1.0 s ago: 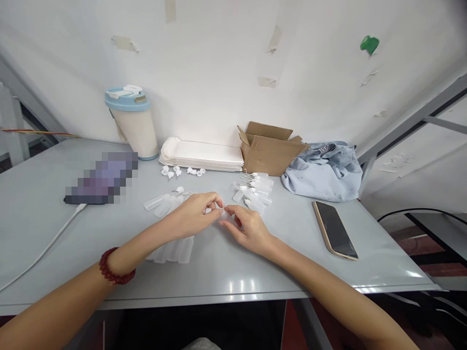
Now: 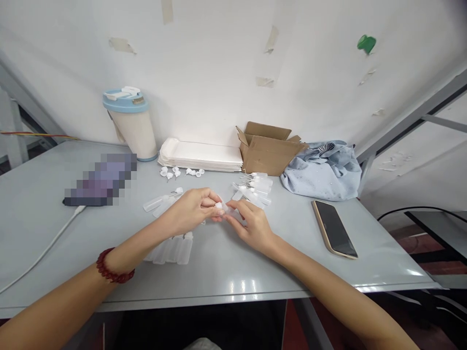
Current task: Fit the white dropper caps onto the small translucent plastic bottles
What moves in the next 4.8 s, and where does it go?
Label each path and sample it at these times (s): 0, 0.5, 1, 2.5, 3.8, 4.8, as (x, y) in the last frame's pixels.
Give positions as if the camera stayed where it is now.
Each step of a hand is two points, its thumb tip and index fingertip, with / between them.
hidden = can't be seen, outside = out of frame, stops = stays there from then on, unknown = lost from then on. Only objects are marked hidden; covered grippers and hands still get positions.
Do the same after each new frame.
left hand: (225, 209)/(221, 206) (228, 211)/(222, 220) (228, 213)/(219, 226) stops
right hand: (228, 215)/(225, 208) (228, 214)/(221, 208) (228, 216)/(222, 207) (232, 211)/(232, 205) (232, 208)/(228, 215) (238, 204)/(230, 216)

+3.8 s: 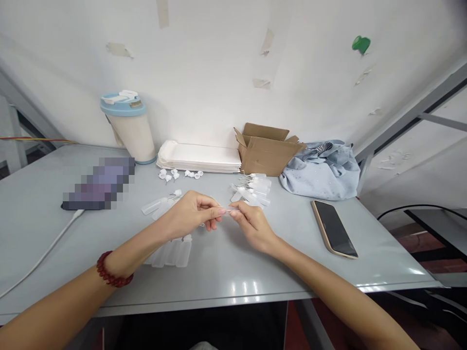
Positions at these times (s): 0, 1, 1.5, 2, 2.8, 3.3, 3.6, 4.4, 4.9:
small translucent plastic bottle: (231, 211) (231, 211) (234, 213) (255, 184) hidden hidden hidden hidden hidden
white dropper cap: (222, 210) (223, 208) (223, 211) (247, 176) hidden hidden hidden hidden hidden
small translucent plastic bottle: hidden hidden hidden (200, 214) (200, 214) (201, 213) (207, 219) (217, 208) (224, 207)
white dropper cap: hidden hidden hidden hidden (192, 182) (201, 186) (201, 186) (207, 194) (214, 198)
right hand: (230, 210)/(227, 217) (236, 206)/(229, 217) (232, 201)/(243, 219) (252, 184)/(249, 176) (215, 231)/(208, 208) (205, 234)/(200, 217) (209, 229)/(205, 217) (216, 223)/(212, 218) (226, 222)/(222, 221)

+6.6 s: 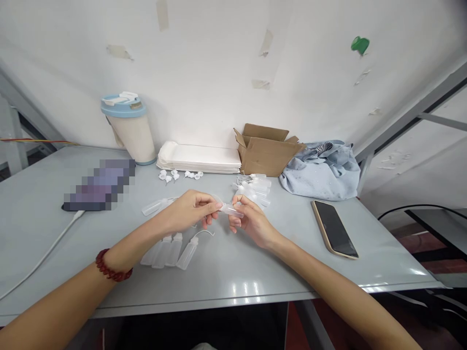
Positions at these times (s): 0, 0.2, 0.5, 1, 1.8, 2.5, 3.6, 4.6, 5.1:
small translucent plastic bottle: (231, 210) (232, 210) (231, 211) (229, 206) (228, 207) (229, 206) (229, 209) (253, 190) hidden
white dropper cap: (220, 205) (220, 205) (220, 206) (219, 202) (220, 206) (220, 202) (221, 207) (246, 182) hidden
left hand: (224, 206)/(217, 219) (226, 208)/(225, 211) (225, 203)/(214, 220) (223, 203)/(219, 211) (225, 202)/(215, 219) (226, 204)/(219, 218) (225, 205)/(217, 219) (170, 181)/(175, 178) (169, 183)/(174, 181)
right hand: (234, 205)/(236, 206) (234, 204)/(236, 206) (232, 206)/(235, 207) (231, 205)/(225, 210) (231, 206)/(232, 221) (233, 202)/(239, 222) (230, 206)/(224, 216) (249, 190)/(248, 180) (189, 298)/(177, 264)

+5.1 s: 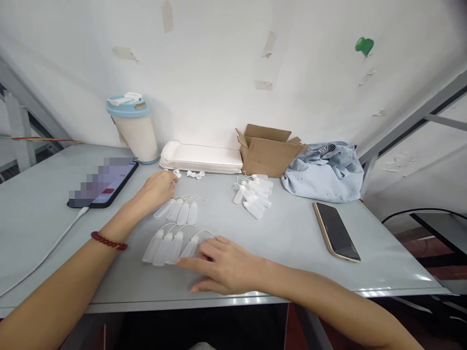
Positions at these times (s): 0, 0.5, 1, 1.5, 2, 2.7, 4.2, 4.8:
small translucent plastic bottle: (189, 251) (203, 243) (221, 214) (223, 213) (226, 217) (228, 211) stops
white dropper cap: (174, 180) (173, 184) (194, 181) (219, 200) (219, 205) (216, 203) (219, 202) (220, 206)
left hand: (171, 182)/(176, 180) (166, 188)/(178, 184) (197, 182)/(197, 183) (222, 200)/(224, 201) (223, 205)/(222, 211) (223, 205)/(217, 217) (226, 205)/(220, 215) (227, 205)/(210, 222)
right hand: (189, 296)/(178, 263) (196, 271)/(199, 255) (217, 233)/(216, 229) (221, 234)/(217, 232) (233, 225)/(232, 228) (236, 209)/(236, 210) (232, 206)/(228, 214) (230, 214)/(224, 210)

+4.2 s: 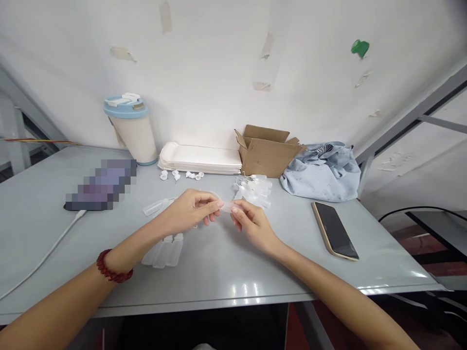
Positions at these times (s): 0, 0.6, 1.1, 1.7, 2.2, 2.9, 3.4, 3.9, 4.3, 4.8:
small translucent plastic bottle: (228, 207) (230, 210) (232, 215) (231, 210) (233, 213) (256, 187) (251, 189) hidden hidden hidden
white dropper cap: (220, 203) (221, 207) (222, 209) (222, 208) (223, 210) (250, 179) hidden hidden hidden hidden
white dropper cap: (163, 175) (163, 175) (163, 175) (163, 175) (163, 175) (163, 175) (167, 177) (175, 180) (180, 183) (182, 183)
left hand: (226, 205)/(220, 216) (227, 206)/(210, 223) (227, 210)/(222, 218) (227, 207)/(215, 226) (229, 211)/(214, 226) (160, 176)/(166, 172) (163, 182)/(171, 178) (178, 184)/(178, 186) (186, 185)/(185, 186) (188, 186)/(186, 186)
right hand: (232, 206)/(228, 215) (230, 214)/(224, 211) (232, 203)/(237, 223) (234, 212)/(225, 209) (234, 202)/(246, 221) (256, 185)/(254, 177) (246, 193)/(249, 179) (202, 238)/(194, 217) (199, 241)/(188, 222) (199, 238)/(199, 224)

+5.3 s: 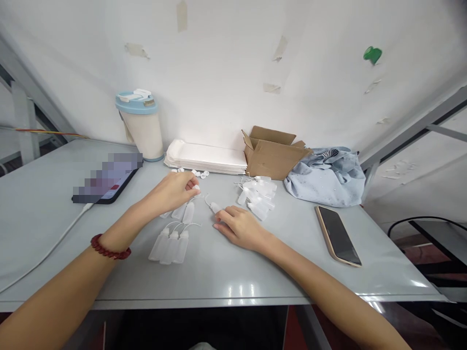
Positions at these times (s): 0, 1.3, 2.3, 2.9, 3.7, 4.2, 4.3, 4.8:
small translucent plastic bottle: (217, 211) (228, 214) (233, 207) (232, 207) (240, 215) (237, 212) stops
white dropper cap: (196, 188) (226, 205) (229, 204) (231, 202) (237, 204) stops
left hand: (200, 189)/(197, 190) (225, 208)/(216, 218) (230, 207)/(221, 218) (229, 199)/(220, 218) (234, 211)/(223, 227) (235, 215)/(223, 227) (235, 213)/(227, 223) (236, 208)/(225, 227)
right hand: (216, 225)/(217, 221) (235, 215)/(238, 215) (245, 201)/(235, 204) (238, 211)/(232, 204) (241, 214)/(235, 205) (241, 208)/(234, 218) (240, 211)/(233, 213) (243, 213)/(235, 204)

